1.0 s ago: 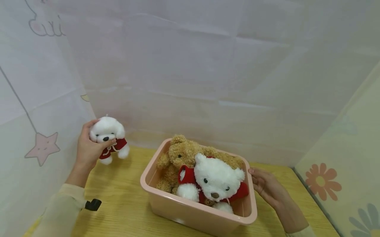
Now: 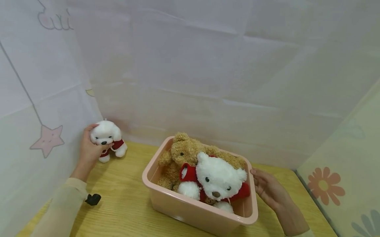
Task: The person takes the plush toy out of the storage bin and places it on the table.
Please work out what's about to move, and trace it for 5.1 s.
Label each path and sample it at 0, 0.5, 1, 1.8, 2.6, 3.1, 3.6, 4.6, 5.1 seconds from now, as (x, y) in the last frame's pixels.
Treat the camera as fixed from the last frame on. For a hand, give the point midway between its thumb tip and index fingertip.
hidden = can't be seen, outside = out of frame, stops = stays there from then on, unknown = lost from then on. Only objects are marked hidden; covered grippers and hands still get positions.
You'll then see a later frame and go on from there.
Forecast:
white teddy bear in red hoodie: (216, 183) (216, 183) (216, 183) (216, 183) (216, 183) (218, 184) (217, 183) (213, 180) (208, 173)
left hand: (107, 134) (106, 123) (130, 127) (183, 161) (224, 172) (223, 173) (221, 173) (219, 169) (211, 160)

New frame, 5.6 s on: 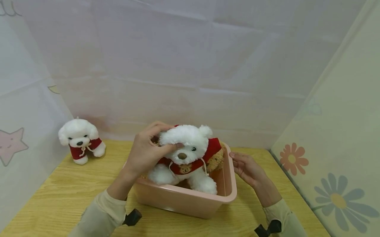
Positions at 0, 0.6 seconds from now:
white teddy bear in red hoodie: (186, 157) (179, 148)
left hand: (183, 140) (170, 130)

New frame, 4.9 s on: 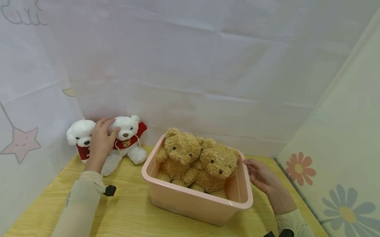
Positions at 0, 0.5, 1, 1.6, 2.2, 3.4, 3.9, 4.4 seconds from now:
left hand: (119, 122) (123, 118) (143, 120) (169, 136) (176, 141) (186, 142) (185, 141) (184, 133)

